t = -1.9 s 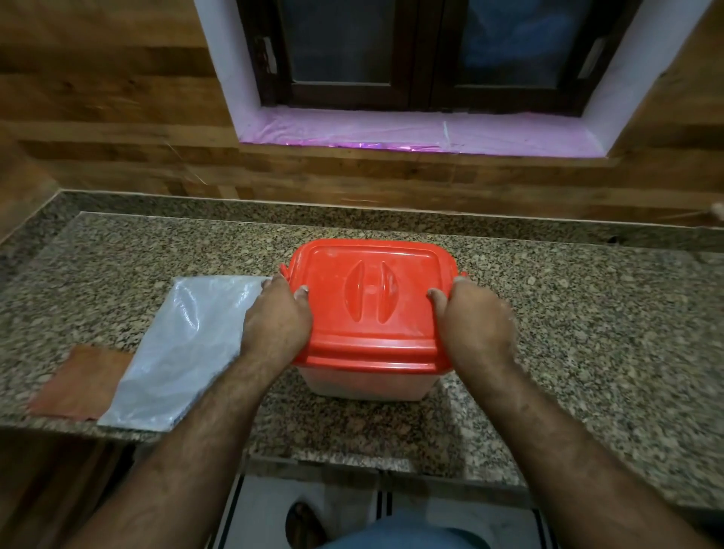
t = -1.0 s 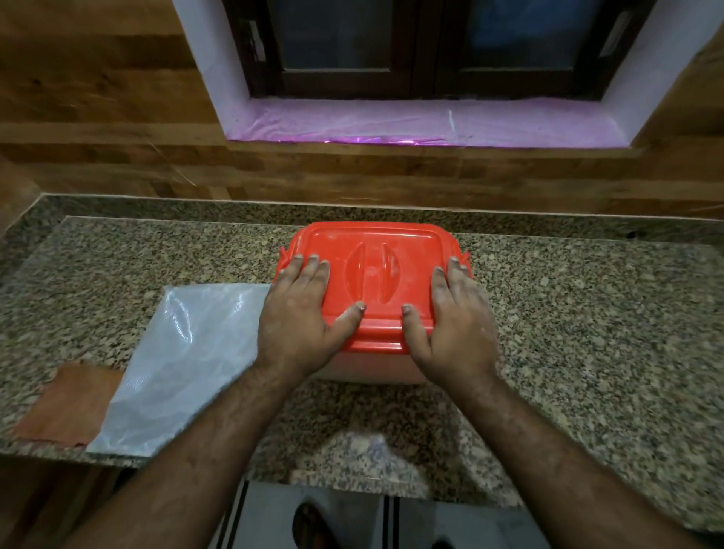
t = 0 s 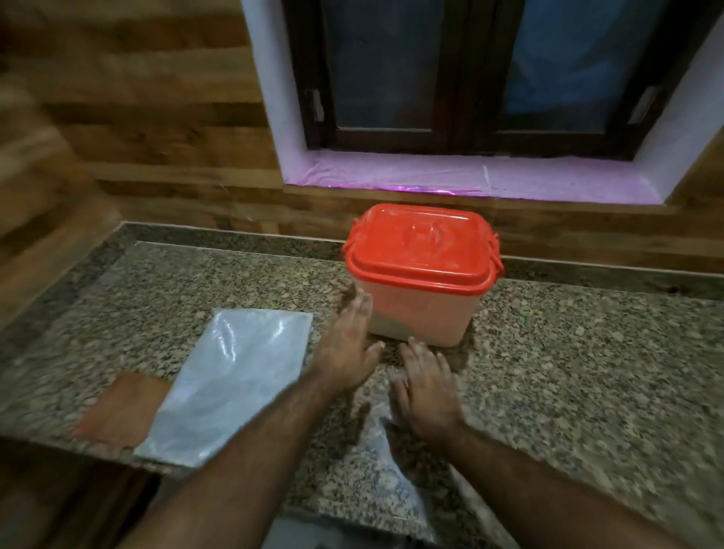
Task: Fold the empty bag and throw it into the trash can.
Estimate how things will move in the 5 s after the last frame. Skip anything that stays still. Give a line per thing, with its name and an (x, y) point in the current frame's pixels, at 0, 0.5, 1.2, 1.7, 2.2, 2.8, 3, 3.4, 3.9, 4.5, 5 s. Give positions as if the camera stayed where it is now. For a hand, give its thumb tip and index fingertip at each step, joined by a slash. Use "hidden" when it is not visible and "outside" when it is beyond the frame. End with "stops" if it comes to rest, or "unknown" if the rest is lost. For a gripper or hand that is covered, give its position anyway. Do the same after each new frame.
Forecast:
white plastic bag: (228, 383) (228, 390) (204, 377) (195, 397) (192, 383) (208, 321) (215, 321) (217, 325) (196, 352) (101, 383) outside
left hand: (383, 341)/(365, 290) (216, 375)/(201, 362) (183, 377)/(193, 364) (184, 378)/(185, 373) (216, 370)/(227, 359) (217, 334)/(230, 327) (227, 331)/(238, 323) (218, 325)/(225, 308) (221, 325)/(222, 317) (123, 392)/(110, 375) outside
right hand: (397, 374)/(405, 346) (282, 378)/(301, 383) (290, 390)/(280, 374) (301, 388)/(284, 384) (289, 368)/(279, 355) (287, 299)/(274, 320) (260, 335)/(268, 317) (279, 335)/(276, 317) (240, 358)/(250, 352) (154, 378)/(159, 368) outside

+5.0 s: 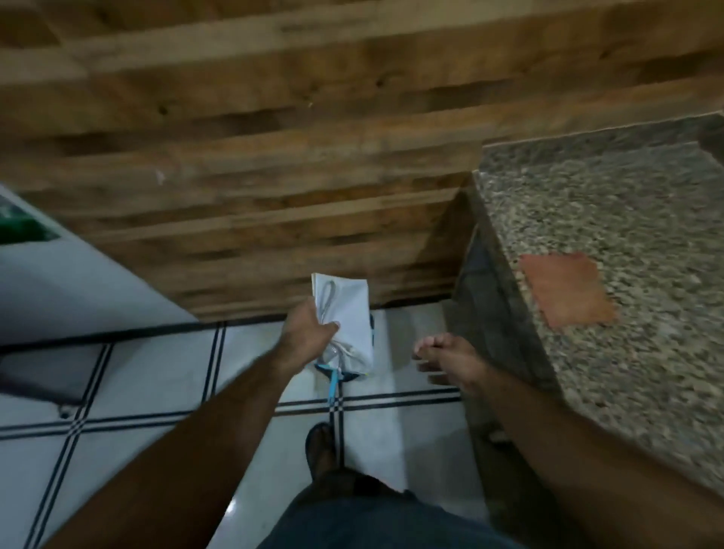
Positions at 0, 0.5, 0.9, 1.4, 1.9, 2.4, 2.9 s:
white plastic bag: (343, 323) (277, 339) (285, 355) (307, 319) (344, 339) (336, 331) (336, 331)
light blue dustpan: (343, 371) (343, 371) (352, 355) (394, 333) (426, 377) (414, 364) (415, 325)
left hand: (340, 324)/(326, 309) (279, 348)/(274, 344) (284, 369)/(281, 368) (306, 330)/(300, 331) (341, 344)/(335, 337) (333, 355)/(329, 350) (312, 333)/(312, 328)
right hand: (415, 349)/(416, 353) (340, 367)/(337, 368) (319, 384)/(328, 388) (362, 345)/(369, 349) (397, 387)/(403, 390) (386, 377)/(391, 377) (378, 352)/(384, 351)

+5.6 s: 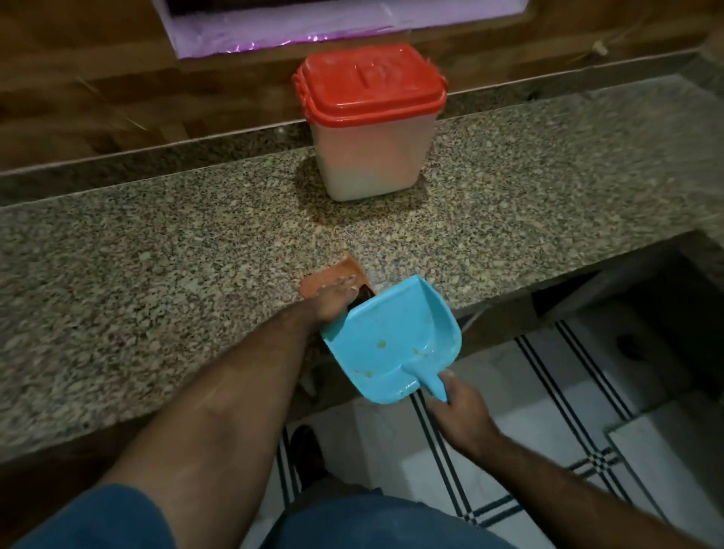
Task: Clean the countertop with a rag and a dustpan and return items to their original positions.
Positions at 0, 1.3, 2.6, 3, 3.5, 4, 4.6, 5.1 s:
orange rag: (336, 283) (380, 293) (418, 297) (548, 255) (361, 314) (398, 309) (443, 289) (415, 294)
light blue dustpan: (394, 340) (422, 367) (457, 346) (492, 342) (450, 352) (431, 354) (437, 361) (442, 360)
left hand: (347, 271)/(347, 260) (371, 282)/(385, 292) (417, 293)/(409, 311) (554, 265)/(552, 258) (351, 325)/(355, 302) (395, 315)/(411, 305) (424, 281)/(436, 273) (392, 287)/(401, 270)
right hand: (432, 402)/(428, 395) (443, 418)/(445, 417) (474, 390)/(477, 387) (511, 383)/(510, 380) (492, 381)/(488, 377) (469, 379)/(464, 375) (472, 394)/(470, 389) (484, 393)/(481, 388)

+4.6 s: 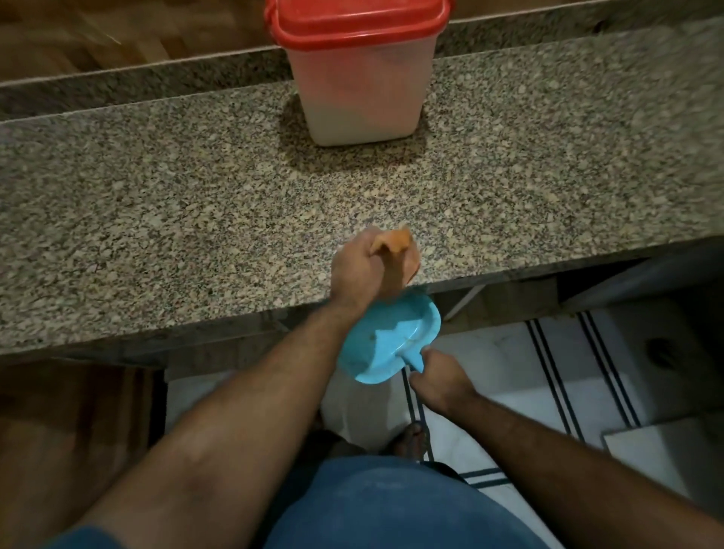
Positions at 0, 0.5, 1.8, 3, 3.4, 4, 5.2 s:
orange rag: (395, 260) (366, 261) outside outside outside outside outside
light blue dustpan: (390, 336) (397, 337) outside outside outside (176, 545) outside
left hand: (376, 248)/(392, 241) (340, 250)/(356, 232) outside outside outside outside outside
right hand: (418, 377)/(419, 372) (432, 379)/(432, 373) outside (181, 547)/(202, 539) (197, 540)/(218, 532) outside/(222, 538) outside

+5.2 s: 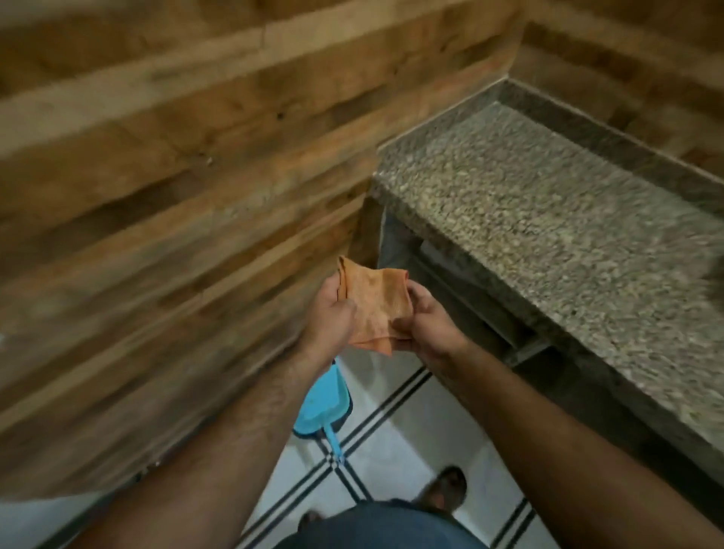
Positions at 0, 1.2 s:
orange rag: (374, 306) (522, 228)
left hand: (357, 299)/(367, 280) (512, 215)/(517, 224)
right hand: (389, 323)/(388, 285) (544, 206)/(533, 216)

